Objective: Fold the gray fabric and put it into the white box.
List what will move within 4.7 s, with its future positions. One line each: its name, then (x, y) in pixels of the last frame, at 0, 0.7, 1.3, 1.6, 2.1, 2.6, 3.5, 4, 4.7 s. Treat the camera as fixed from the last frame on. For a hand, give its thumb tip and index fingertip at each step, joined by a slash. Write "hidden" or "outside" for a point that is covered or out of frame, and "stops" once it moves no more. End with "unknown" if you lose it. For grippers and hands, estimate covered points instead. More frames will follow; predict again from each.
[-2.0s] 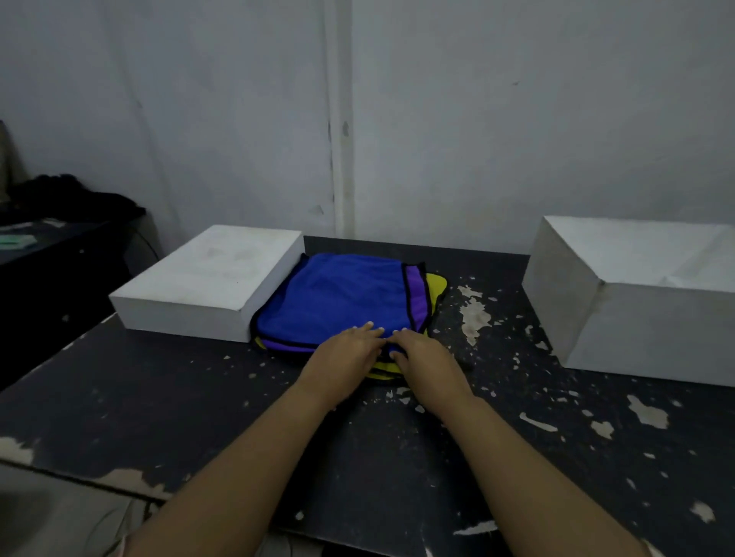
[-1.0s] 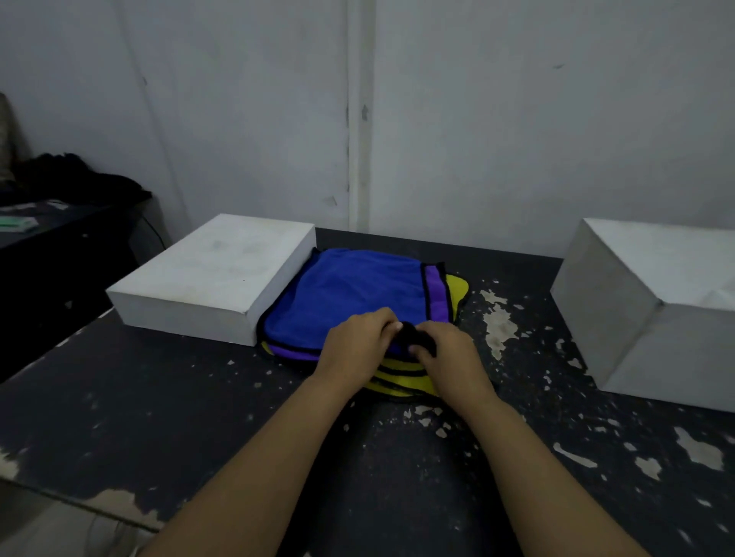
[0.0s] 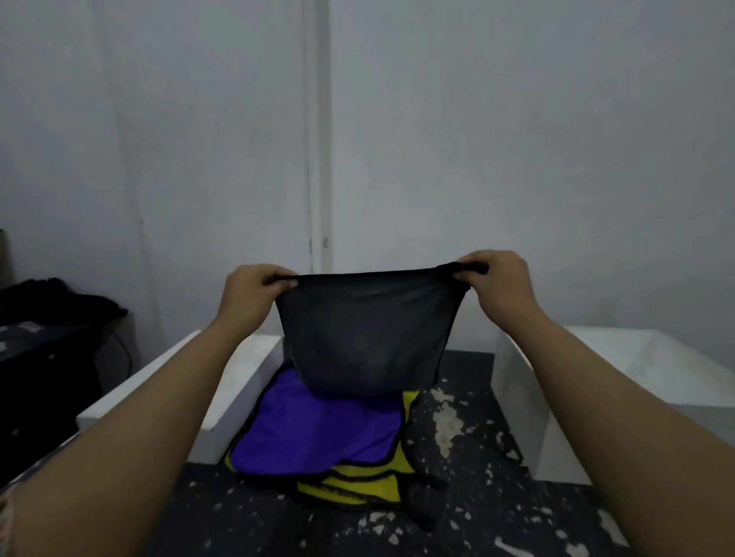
blue and gray cloth with black trim: (372, 331) (466, 333) outside outside outside outside outside outside outside
left hand: (292, 283)/(297, 275) (372, 236)/(381, 227) (345, 512)/(370, 511) outside (367, 470)/(367, 465) (364, 484)/(367, 472) (542, 516)/(562, 527) (504, 468)/(521, 468) (377, 504)/(385, 504)
right hand: (460, 274)/(452, 265) (596, 233)/(593, 220) (680, 553)/(688, 556) outside (560, 527)/(556, 526) (547, 515)/(539, 498) outside outside/(629, 541) outside

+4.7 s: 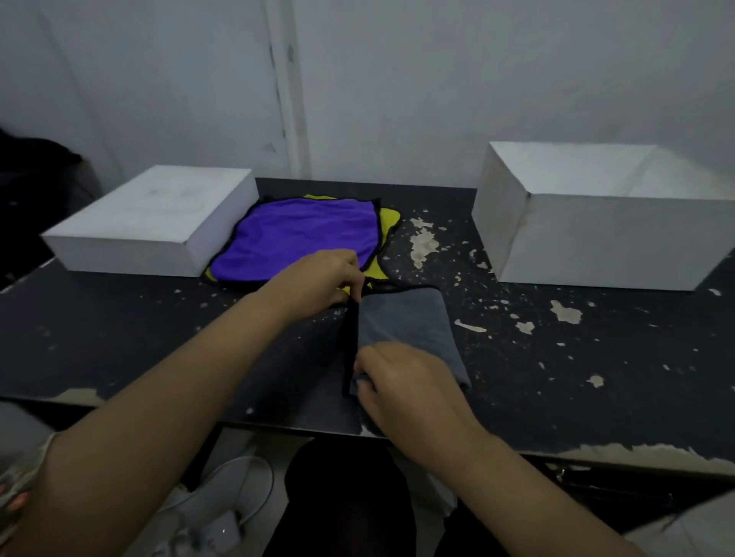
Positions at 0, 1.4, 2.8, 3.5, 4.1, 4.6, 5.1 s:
blue and gray cloth with black trim: (404, 330) (406, 342) (418, 317) (417, 278) (429, 250) (510, 124) (602, 106)
left hand: (348, 300)/(356, 299) (404, 289)/(403, 285) (424, 332)/(408, 279) (414, 275)/(419, 253) (407, 246)/(417, 213) (483, 131)/(489, 85) (574, 101)/(577, 78)
right hand: (366, 378)/(368, 384) (418, 285)/(420, 281) (426, 324)/(418, 277) (438, 269)/(447, 243) (437, 223)/(431, 220) (531, 85)/(507, 80) (613, 68)/(589, 88)

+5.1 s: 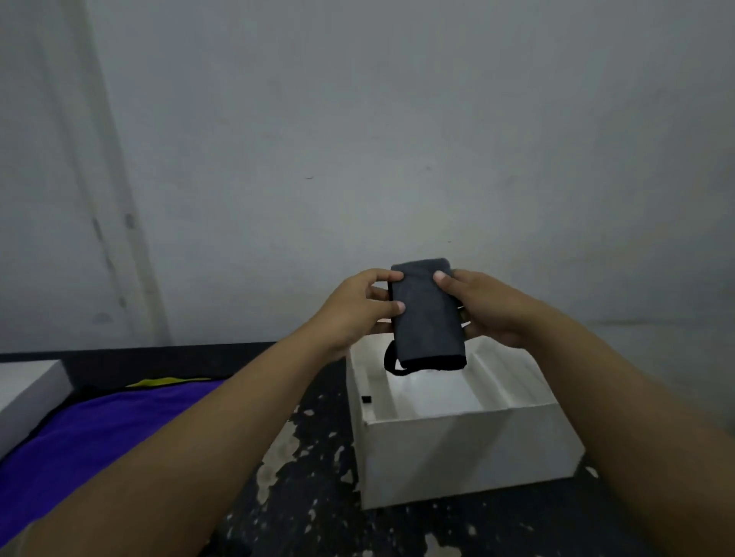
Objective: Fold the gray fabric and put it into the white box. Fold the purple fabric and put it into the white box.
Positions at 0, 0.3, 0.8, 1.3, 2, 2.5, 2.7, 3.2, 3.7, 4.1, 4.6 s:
blue and gray cloth with black trim: (426, 316) (458, 337) (472, 372) (473, 386) (474, 396) (459, 383) stops
purple and gray cloth with black trim: (86, 442) (86, 442) (86, 442) (86, 442) (86, 442) (86, 442) (86, 442) (86, 442) (86, 442) (170, 422) (161, 422)
left hand: (403, 305)/(404, 278) (436, 328)/(435, 310) (449, 373)/(448, 355) (449, 389)/(451, 376) (428, 409)/(464, 397) (434, 351)/(442, 341) (393, 321)/(402, 305) (192, 371)/(206, 359) (95, 550)/(108, 527) outside/(102, 538) (94, 544)/(113, 505)
right hand: (433, 273)/(419, 284) (465, 322)/(451, 324) (474, 363)/(471, 364) (471, 380)/(473, 359) (488, 413)/(455, 372) (462, 362)/(446, 334) (414, 328)/(406, 302) (212, 352)/(209, 340) (149, 510)/(147, 504) (133, 546)/(149, 518) (159, 489)/(160, 492)

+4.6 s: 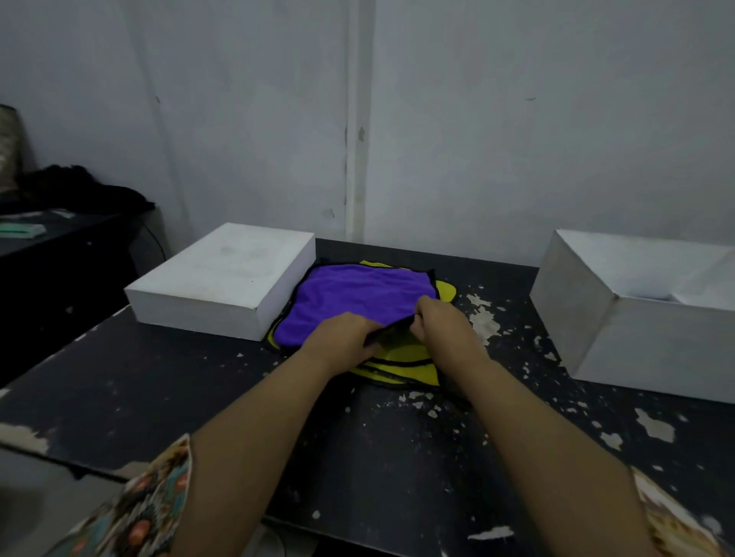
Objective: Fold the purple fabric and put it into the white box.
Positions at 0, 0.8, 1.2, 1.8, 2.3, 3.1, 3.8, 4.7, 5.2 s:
purple and gray cloth with black trim: (356, 301) (421, 226) (468, 223) (497, 313) (519, 455) (469, 435) (487, 442) (496, 430) (422, 402)
left hand: (381, 339)/(382, 323) (347, 120)/(345, 113) (392, 96)/(405, 93) (404, 255)/(428, 260) (414, 489)/(400, 438) (390, 376)/(389, 369) (526, 381)/(534, 378) (544, 369)/(565, 378) (421, 340)/(433, 343)
right hand: (422, 316)/(422, 320) (545, 93)/(531, 101) (623, 75)/(604, 82) (696, 259)/(686, 263) outside (571, 386)/(559, 382) (597, 435)/(613, 425) (610, 438)/(611, 429) (472, 431)/(450, 384)

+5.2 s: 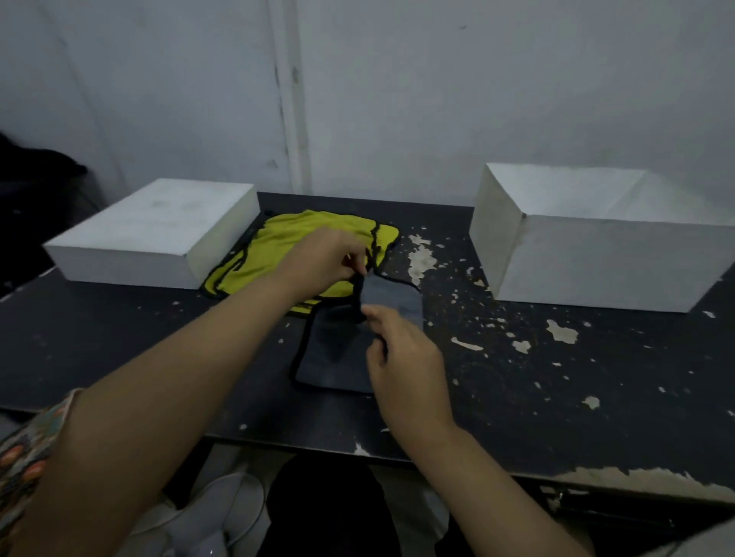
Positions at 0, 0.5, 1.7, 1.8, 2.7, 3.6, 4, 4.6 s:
purple and gray cloth with black trim: (358, 333) (362, 338) (376, 332) (385, 323) (397, 322) (399, 324) (403, 325) (406, 286)
left hand: (348, 273)/(359, 274) (312, 298)/(325, 302) (364, 293)/(369, 283) (364, 284)/(365, 277) (371, 343)/(376, 331) (386, 346)/(394, 297) (398, 315)/(400, 282) (413, 268)/(413, 253)
right hand: (381, 341)/(361, 302) (321, 390)/(299, 368) (395, 278)/(388, 268) (403, 270)/(395, 258) (453, 322)/(437, 322) (407, 330)/(399, 287) (417, 302)/(405, 291) (417, 267)/(424, 254)

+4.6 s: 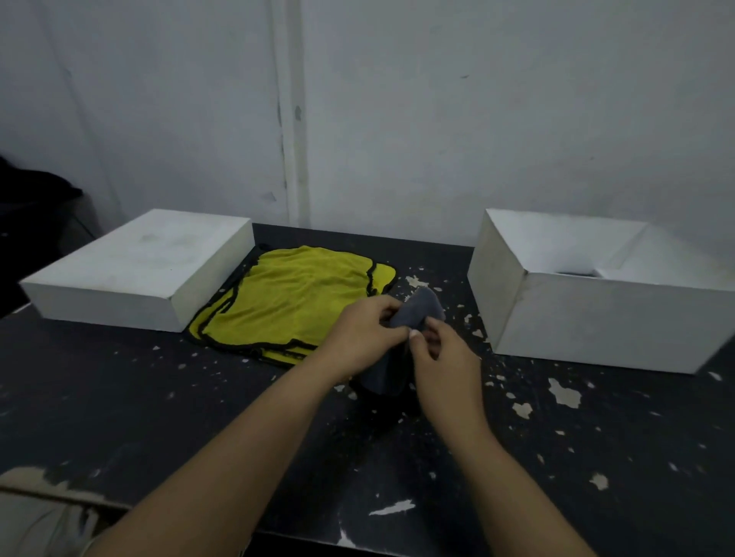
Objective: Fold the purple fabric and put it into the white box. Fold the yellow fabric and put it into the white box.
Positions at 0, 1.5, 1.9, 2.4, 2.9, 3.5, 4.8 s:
purple and gray cloth with black trim: (402, 342) (580, 211) (576, 254) (563, 280) (555, 293) (553, 301) (568, 267)
left hand: (410, 324)/(411, 306) (561, 191)/(550, 198) (554, 239)/(550, 238) (546, 264)/(542, 262) (539, 270)/(529, 263) (548, 295)/(530, 282) (494, 208)/(506, 205)
right hand: (415, 325)/(422, 308) (589, 207)/(582, 214) (582, 249)/(579, 255) (573, 278)/(574, 277) (563, 287)/(570, 278) (560, 310)/(535, 280) (524, 200)/(515, 197)

